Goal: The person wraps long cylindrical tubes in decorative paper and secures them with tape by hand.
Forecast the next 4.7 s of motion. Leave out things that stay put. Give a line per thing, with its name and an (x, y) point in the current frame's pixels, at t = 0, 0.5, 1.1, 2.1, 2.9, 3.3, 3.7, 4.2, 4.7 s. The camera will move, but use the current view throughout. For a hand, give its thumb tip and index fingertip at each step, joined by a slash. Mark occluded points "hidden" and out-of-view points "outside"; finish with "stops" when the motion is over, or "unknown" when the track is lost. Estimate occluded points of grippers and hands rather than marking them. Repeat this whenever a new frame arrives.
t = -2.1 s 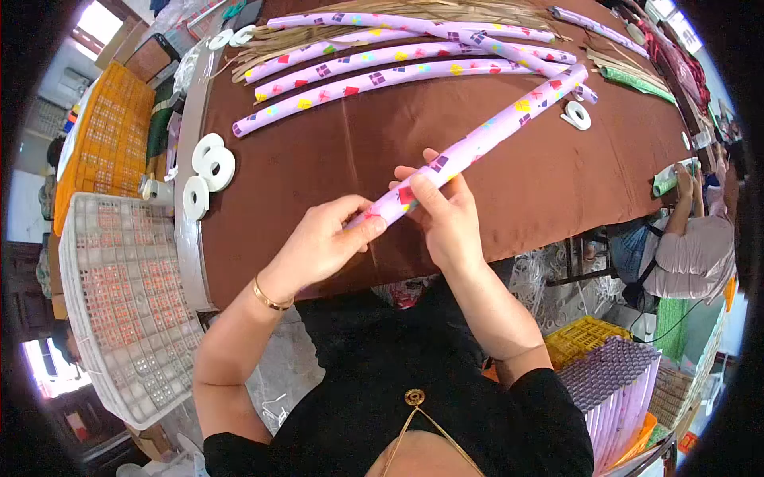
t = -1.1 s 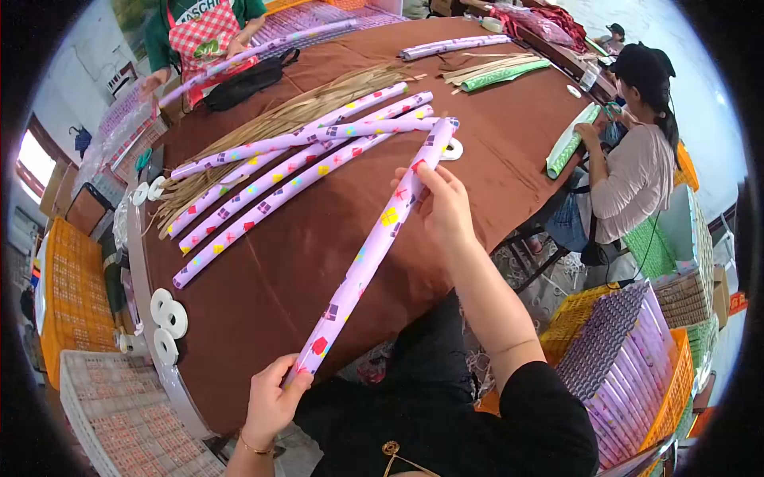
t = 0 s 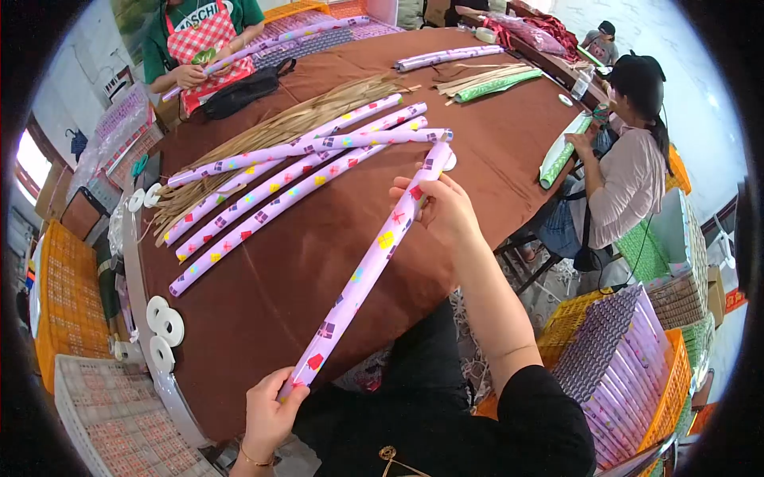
purple patterned wrapping paper tube: (364, 274) (369, 281) (369, 286) (380, 296) (372, 288) (376, 310) (397, 288) (419, 272) (425, 261)
left hand: (302, 387)/(295, 371) (304, 391)/(298, 377) (301, 396)/(292, 378) (305, 403)/(293, 385) (319, 371)/(323, 365) (333, 343)/(350, 357) (328, 381)/(344, 380) (311, 404)/(325, 409) (290, 422)/(313, 391)
right hand: (421, 184)/(413, 169) (456, 150)/(438, 146) (467, 151)/(458, 144) (488, 153)/(464, 137) (478, 143)/(431, 148) (453, 132)/(428, 140) (474, 121)/(457, 124) (501, 115)/(484, 118) (506, 122)/(491, 125)

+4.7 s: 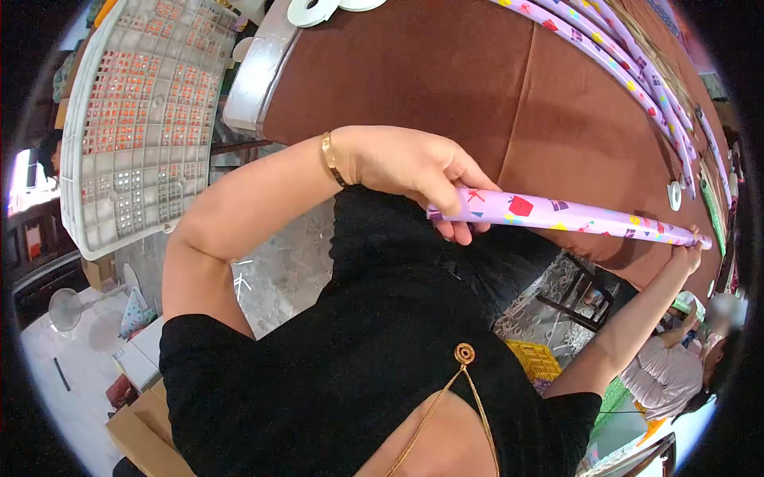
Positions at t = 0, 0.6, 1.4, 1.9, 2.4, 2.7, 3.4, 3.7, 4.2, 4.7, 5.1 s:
purple patterned wrapping paper tube: (597, 221) (595, 211) (573, 94) (577, 61) (590, 60) (592, 57) (598, 64) stops
purple patterned wrapping paper tube: (606, 58) (606, 58) (606, 58) (606, 58) (606, 58) (594, 49) stops
purple patterned wrapping paper tube: (615, 49) (615, 49) (615, 49) (615, 49) (614, 52) (601, 40) stops
purple patterned wrapping paper tube: (571, 7) (571, 7) (571, 7) (571, 7) (595, 33) (601, 29) stops
purple patterned wrapping paper tube: (648, 69) (648, 69) (648, 69) (648, 69) (616, 28) (598, 16) stops
purple patterned wrapping paper tube: hidden hidden hidden hidden hidden hidden hidden (451, 465) (508, 419) (687, 204) (548, 116)
left hand: (455, 216)/(499, 211) (448, 185)/(481, 163) (376, 19)/(392, 5) (429, 8)/outside (474, 2)/outside (499, 18)/(514, 9) (566, 103)/(576, 98) (566, 114)/(576, 112) (556, 134)/(571, 133) (624, 339)/(639, 287) (542, 121)/(547, 108)
right hand: (699, 241)/(694, 228) (695, 249)/(691, 235) (676, 173)/(668, 167) (673, 139)/(664, 132) (666, 133)/(664, 132) (662, 195)/(663, 186) (460, 433)/(461, 433) (443, 432)/(453, 435) (507, 404)/(518, 402) unknown

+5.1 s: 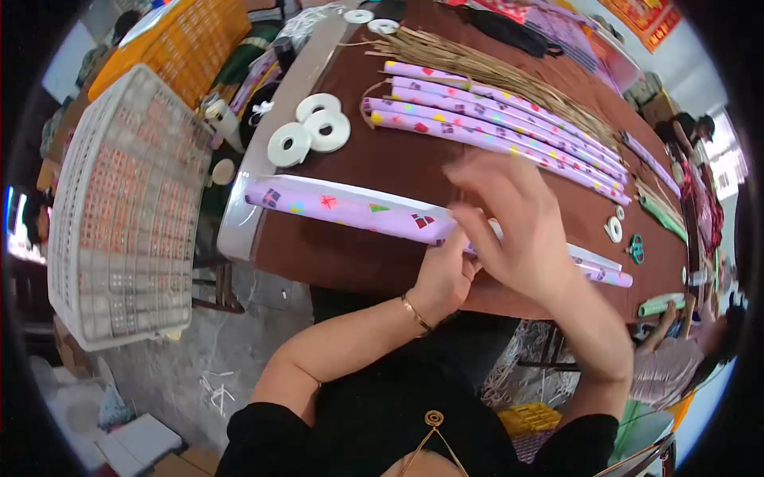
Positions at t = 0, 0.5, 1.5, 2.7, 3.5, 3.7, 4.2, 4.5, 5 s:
purple patterned wrapping paper tube: (472, 235) (476, 245) (482, 268) (497, 271) (512, 278) (505, 269) (482, 260) (468, 247) (465, 241)
white tape roll: (614, 229) (614, 229) (614, 229) (614, 229) (613, 227) (596, 202) (387, 217) (387, 221) (405, 216)
left hand: (472, 232)/(476, 218) (441, 280)/(446, 255) (394, 265)/(396, 252) (391, 274)/(383, 237) (396, 270)/(383, 232) (394, 271)/(383, 235) (383, 267)/(367, 225) (357, 225)/(362, 210) (356, 228)/(352, 224)
right hand: (460, 211)/(458, 171) (510, 269)/(511, 244) (535, 289)/(538, 270) (533, 294)/(548, 256) (612, 237)/(615, 228) (597, 212)/(591, 203) (389, 216)/(388, 226) (393, 225)/(407, 234) (391, 232)/(409, 224)

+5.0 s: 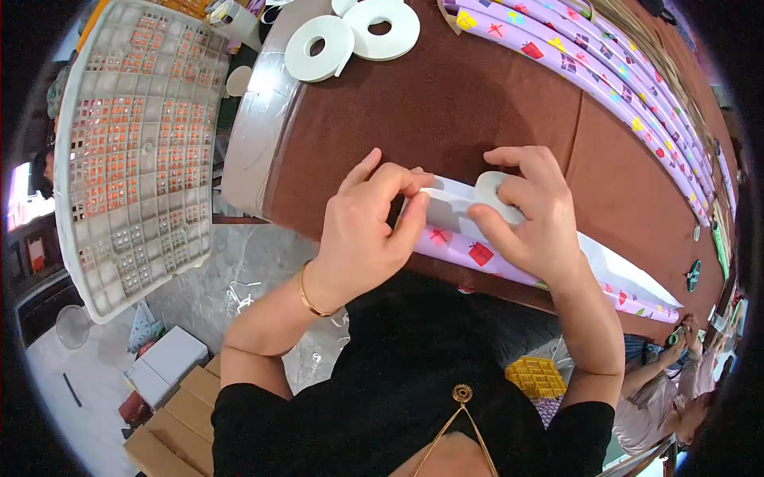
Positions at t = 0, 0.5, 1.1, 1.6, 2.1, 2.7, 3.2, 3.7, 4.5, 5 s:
purple patterned wrapping paper tube: (579, 274) (578, 268) (576, 271) (566, 265) (567, 264) (560, 250) (565, 242) (569, 243) (613, 287) (617, 304)
white tape roll: (501, 198) (510, 167) (501, 170) (439, 156) (407, 164) (421, 166) (432, 164) (443, 165) (514, 147) (501, 160)
left hand: (421, 198)/(415, 193) (422, 196)/(420, 189) (446, 244)/(430, 197) (448, 261)/(428, 209) (443, 255)/(426, 203) (445, 246)/(427, 207) (451, 250)/(428, 208) (454, 253)/(432, 201) (450, 258)/(425, 207) (452, 252)/(434, 213)
right hand: (474, 212)/(500, 203) (490, 188)/(517, 179) (499, 189)/(513, 179) (474, 159)/(483, 171) (421, 175)/(445, 175) (444, 182)/(459, 183) (456, 185)/(471, 184) (464, 186)/(478, 183) (477, 138)/(494, 147) (474, 148)/(491, 152)

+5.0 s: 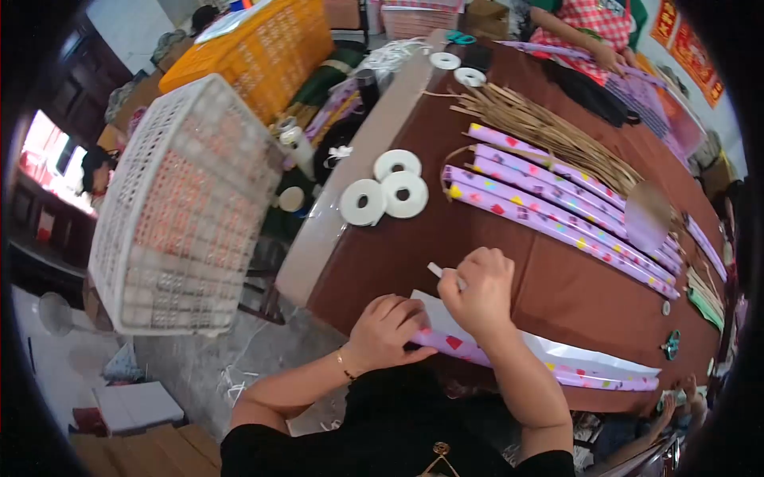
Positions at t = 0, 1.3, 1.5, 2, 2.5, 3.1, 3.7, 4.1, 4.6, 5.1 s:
purple patterned wrapping paper tube: (555, 367) (548, 364) (547, 366) (553, 365) (556, 367) (560, 370) (581, 367) (578, 363) stops
white tape roll: (457, 281) (454, 282) (453, 282) (457, 283) (457, 282) (461, 278) (610, 224) (601, 232) (587, 233) (560, 219)
right hand: (447, 277)/(458, 279) (448, 275)/(458, 281) (445, 276)/(457, 281) (450, 275)/(460, 280) (445, 275)/(457, 280) (447, 273)/(457, 280) (633, 214)/(625, 208) (622, 222)/(614, 216) (605, 223)/(599, 220) (582, 208)/(569, 201)

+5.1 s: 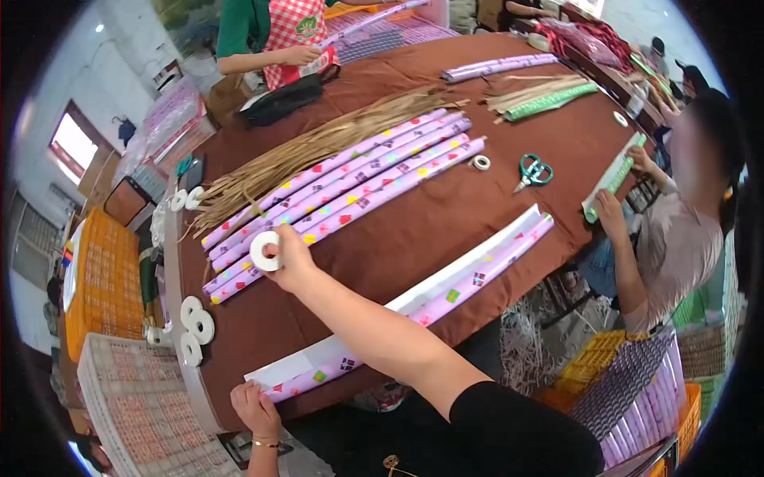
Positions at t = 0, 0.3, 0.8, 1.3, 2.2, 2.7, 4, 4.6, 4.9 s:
purple patterned wrapping paper tube: (412, 310) (405, 315) (391, 321) (355, 351) stops
white tape roll: (269, 250) (263, 254) (240, 294) (227, 329) (233, 348) (230, 340) (234, 379) (243, 377) (244, 376)
left hand: (265, 393)/(258, 388) (264, 393)/(258, 387) (251, 384)/(246, 380) (219, 336)/(226, 330) (225, 354)/(226, 353) (249, 397)/(232, 386) (268, 395)/(256, 384) stops
right hand: (274, 226)/(265, 231) (265, 230)/(255, 237) (228, 276)/(229, 284) (222, 324)/(229, 324) (224, 364)/(220, 340) (227, 348)/(223, 339) (236, 381)/(228, 377) (249, 380)/(238, 376) (249, 380)/(239, 376)

